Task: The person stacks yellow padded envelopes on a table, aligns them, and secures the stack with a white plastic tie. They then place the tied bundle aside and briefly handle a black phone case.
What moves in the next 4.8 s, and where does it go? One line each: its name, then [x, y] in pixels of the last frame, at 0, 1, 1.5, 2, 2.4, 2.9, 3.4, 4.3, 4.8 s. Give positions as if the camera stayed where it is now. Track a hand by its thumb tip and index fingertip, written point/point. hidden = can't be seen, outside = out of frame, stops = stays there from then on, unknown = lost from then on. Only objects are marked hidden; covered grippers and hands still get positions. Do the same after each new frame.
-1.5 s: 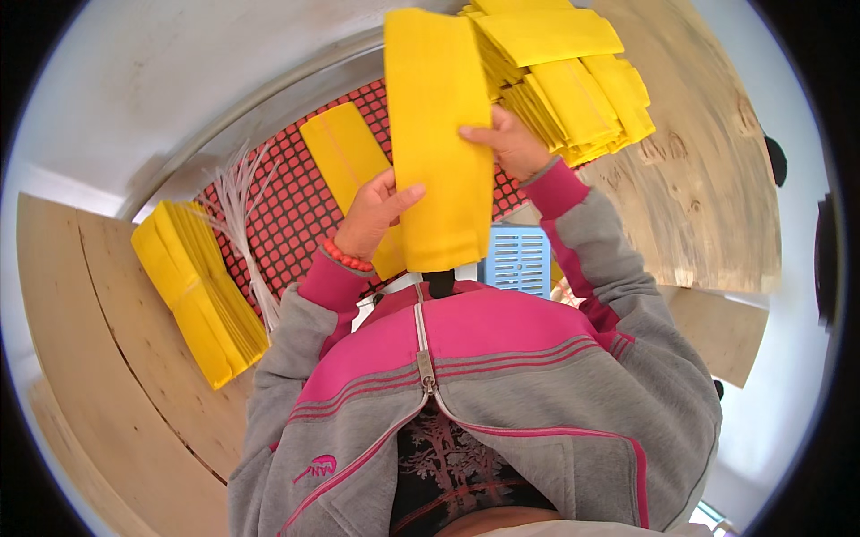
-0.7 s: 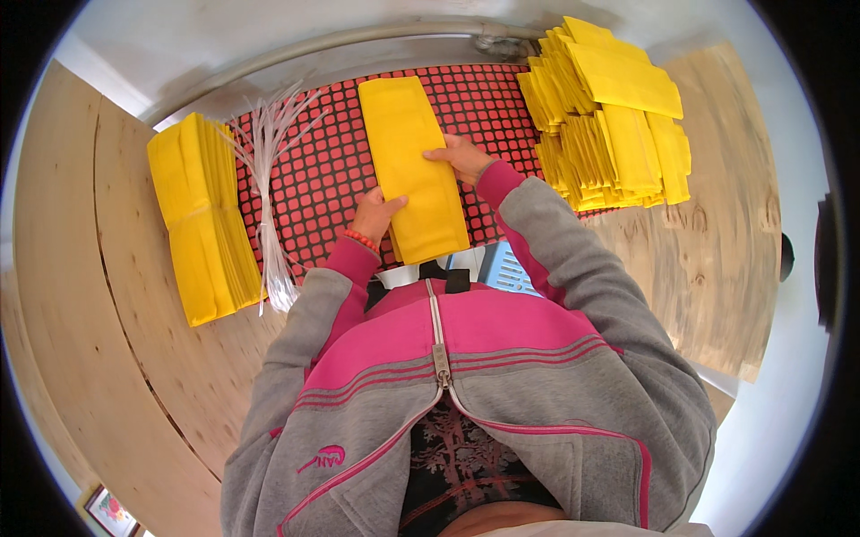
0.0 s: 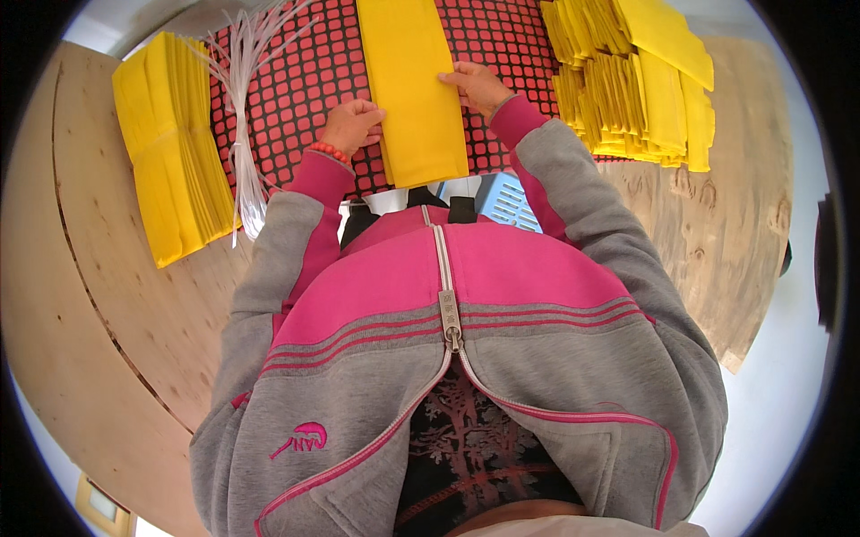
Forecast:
yellow padded envelope: [668, 38] [668, 38] [668, 38] [668, 38] [668, 38] [668, 38] [668, 38] [651, 31] [646, 22]
left hand: [384, 110]/[383, 113] [377, 109]/[372, 108] [370, 109]/[373, 119] [371, 115]/[367, 126] [371, 121]/[370, 119] [383, 142]/[376, 133] [377, 138]/[365, 133] [365, 130]/[360, 131] [362, 131]/[360, 133]
right hand: [441, 73]/[438, 75] [444, 84]/[449, 87] [447, 84]/[450, 86] [445, 85]/[447, 92] [447, 83]/[448, 83] [445, 71]/[446, 69] [474, 68]/[478, 60] [677, 47]/[666, 52] [671, 38]/[671, 40]

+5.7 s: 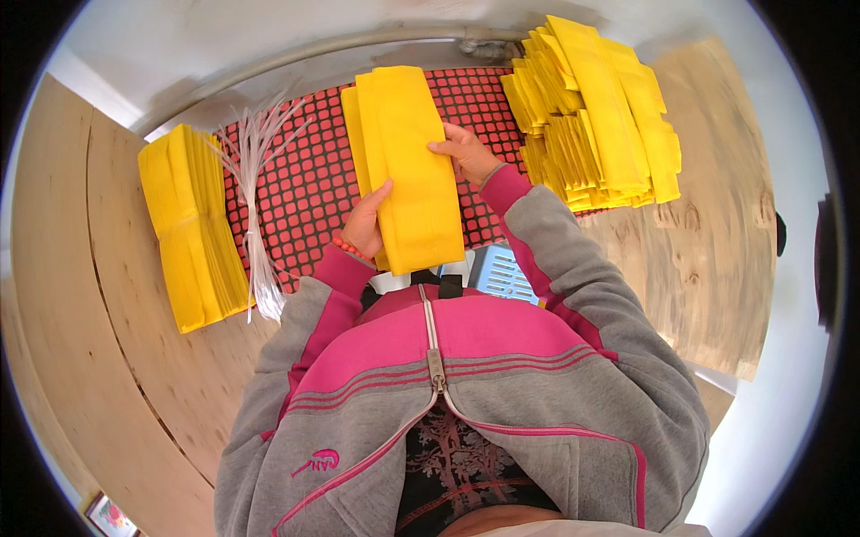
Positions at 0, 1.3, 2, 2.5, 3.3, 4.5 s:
left hand: [387, 180]/[406, 173] [376, 210]/[391, 206] [384, 241]/[388, 242] [377, 250]/[382, 247] [382, 248]/[387, 252] [384, 249]/[379, 254]
right hand: [431, 146]/[422, 133] [424, 140]/[415, 143] [427, 140]/[423, 141] [430, 138]/[424, 143] [427, 150]/[427, 155] [408, 180]/[415, 151]

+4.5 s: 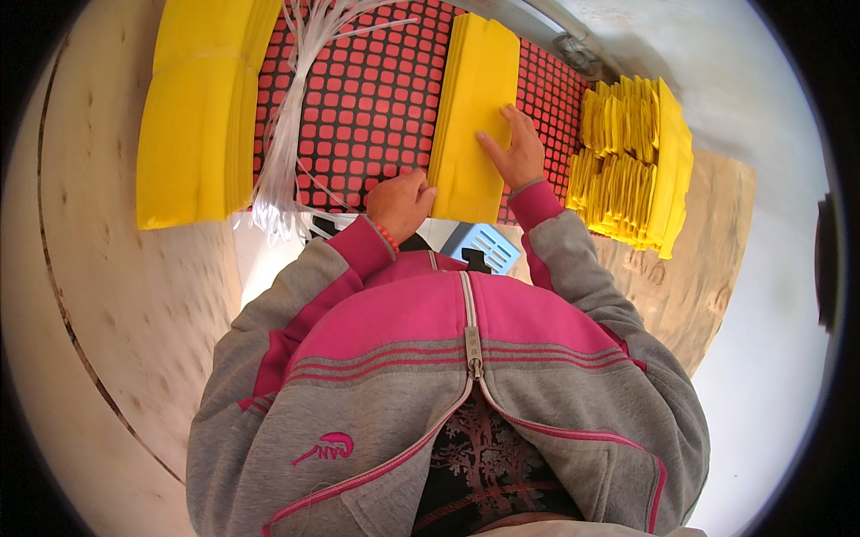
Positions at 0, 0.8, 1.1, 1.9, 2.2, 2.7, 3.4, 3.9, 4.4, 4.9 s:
yellow padded envelope: [477, 121] [447, 71] [447, 71] [447, 71] [447, 71] [447, 71] hidden hidden hidden hidden
yellow padded envelope with stripe: [669, 161] [669, 161] [654, 158] [649, 160] [654, 155] [514, 119] [485, 122] [481, 120] stops
left hand: [432, 192]/[419, 194] [485, 148]/[477, 151] [621, 150]/[613, 151] [656, 148]/[649, 150] [647, 152]/[647, 141] [497, 147]/[499, 132] [466, 138]/[469, 125] [446, 127]/[444, 123] [443, 126]/[437, 120] [440, 126]/[431, 118]
right hand: [485, 135]/[506, 112] [667, 226]/[672, 223] [666, 192]/[667, 191] [669, 158]/[664, 167] [679, 160]/[670, 155] [545, 116]/[535, 111] [510, 111]/[501, 106] [507, 109]/[498, 106] stops

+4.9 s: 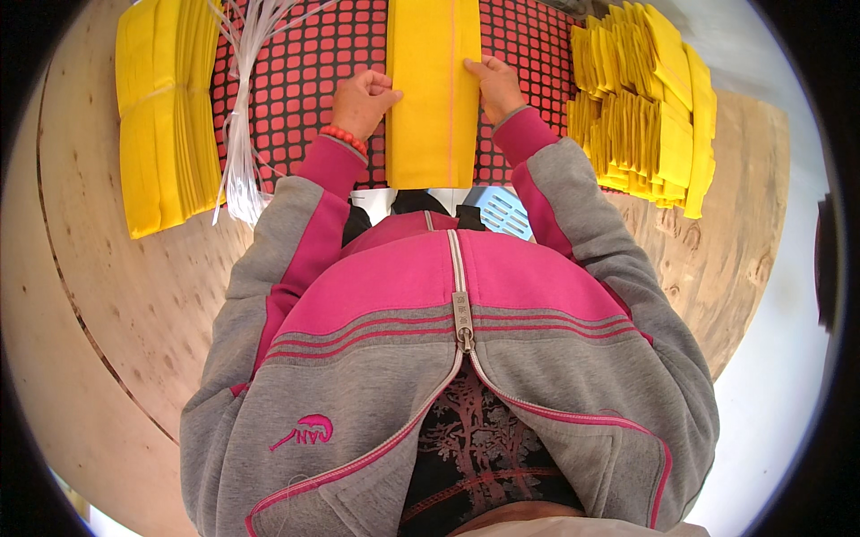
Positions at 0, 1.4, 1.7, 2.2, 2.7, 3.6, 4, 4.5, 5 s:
yellow padded envelope with stripe: [434, 81] [498, 71] [498, 71] [498, 71] [498, 71] hidden hidden hidden hidden
yellow padded envelope: [701, 124] [677, 119] [679, 122] [672, 134] [668, 153] [446, 77] [438, 74] stops
left hand: [396, 92]/[389, 86] [420, 120]/[424, 83] [417, 122]/[424, 83] [408, 117]/[418, 78] [609, 118]/[601, 125] [427, 121]/[433, 111] [418, 118]/[425, 106] [417, 118]/[423, 108] [398, 125]/[398, 128]
right hand: [468, 59]/[462, 59] [696, 126]/[694, 132] [700, 123]/[696, 131] [700, 130]/[689, 128] [707, 154]/[692, 135] [478, 57]/[467, 49] [471, 56]/[461, 50] [466, 60]/[457, 55] [469, 60]/[460, 57]

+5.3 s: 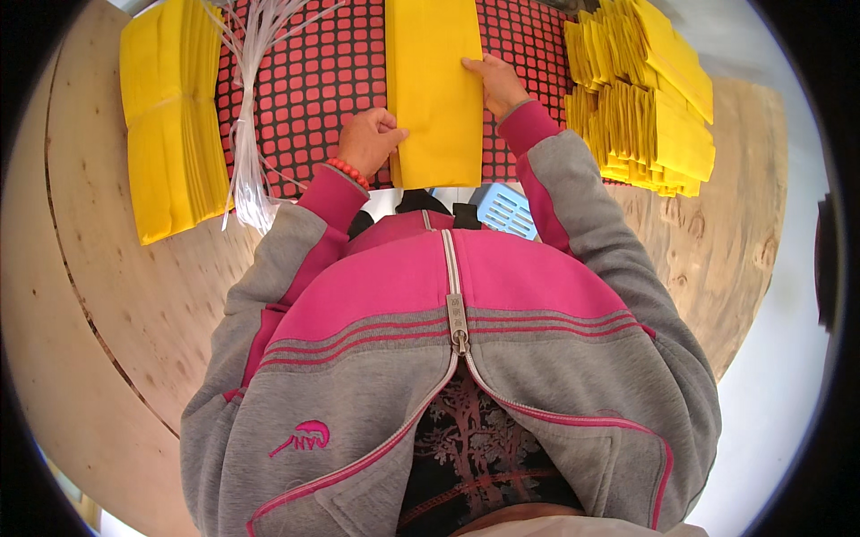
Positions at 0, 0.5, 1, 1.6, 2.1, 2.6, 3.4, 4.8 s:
yellow padded envelope: [684, 137] [684, 137] [684, 137] [684, 137] [684, 137] [692, 142] [725, 167] [436, 73]
left hand: [403, 130]/[397, 130] [397, 129]/[394, 131] [398, 118]/[391, 104] [430, 131]/[429, 93] [491, 127]/[497, 97] [466, 134]/[471, 107] [523, 134]/[523, 106] [420, 120]/[427, 111]
right hand: [465, 59]/[457, 58] [463, 59]/[457, 61] [465, 70]/[472, 71] [596, 153]/[592, 146] [684, 177]/[677, 170] [683, 150]/[676, 145] [735, 173]/[732, 158] [462, 53]/[449, 50]

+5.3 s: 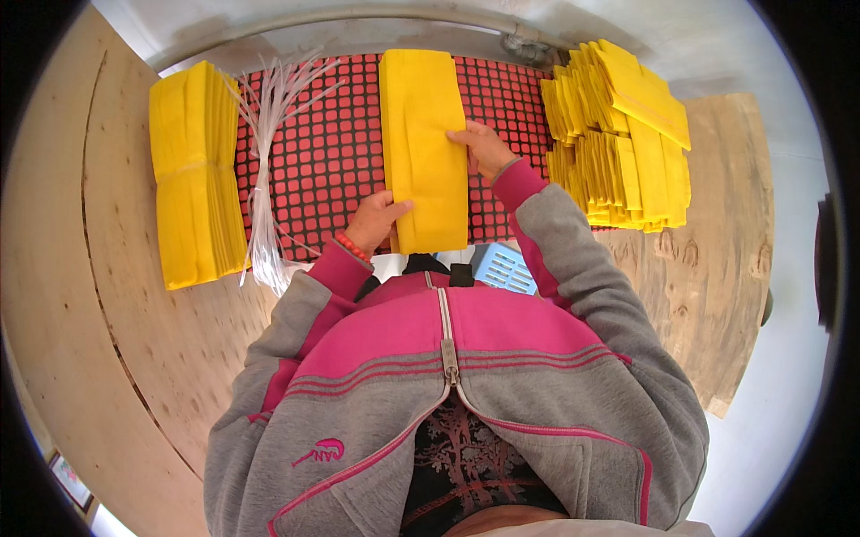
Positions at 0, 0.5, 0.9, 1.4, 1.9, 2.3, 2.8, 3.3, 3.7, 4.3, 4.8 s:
yellow padded envelope with stripe: [645, 95] [645, 95] [645, 95] [645, 95] [632, 95] [631, 91] [619, 88] [501, 132] [437, 151] [428, 152] [428, 154]
left hand: [409, 200]/[415, 197] [398, 222]/[396, 229] [395, 224]/[386, 234] [428, 217]/[430, 184] [419, 216]/[423, 184] [418, 216]/[421, 185] [428, 191]/[430, 162] [474, 154]/[477, 149] [422, 180]/[426, 169] [410, 177]/[413, 167] [398, 177]/[396, 176]
right hand: [449, 129]/[440, 128] [450, 134]/[446, 139] [455, 133]/[458, 136] [594, 139]/[588, 134] [665, 121]/[654, 122] [659, 111]/[654, 110] [658, 117]/[652, 109] [543, 119]/[527, 105] [468, 127]/[455, 120] [457, 126]/[446, 122] [457, 129]/[451, 130]

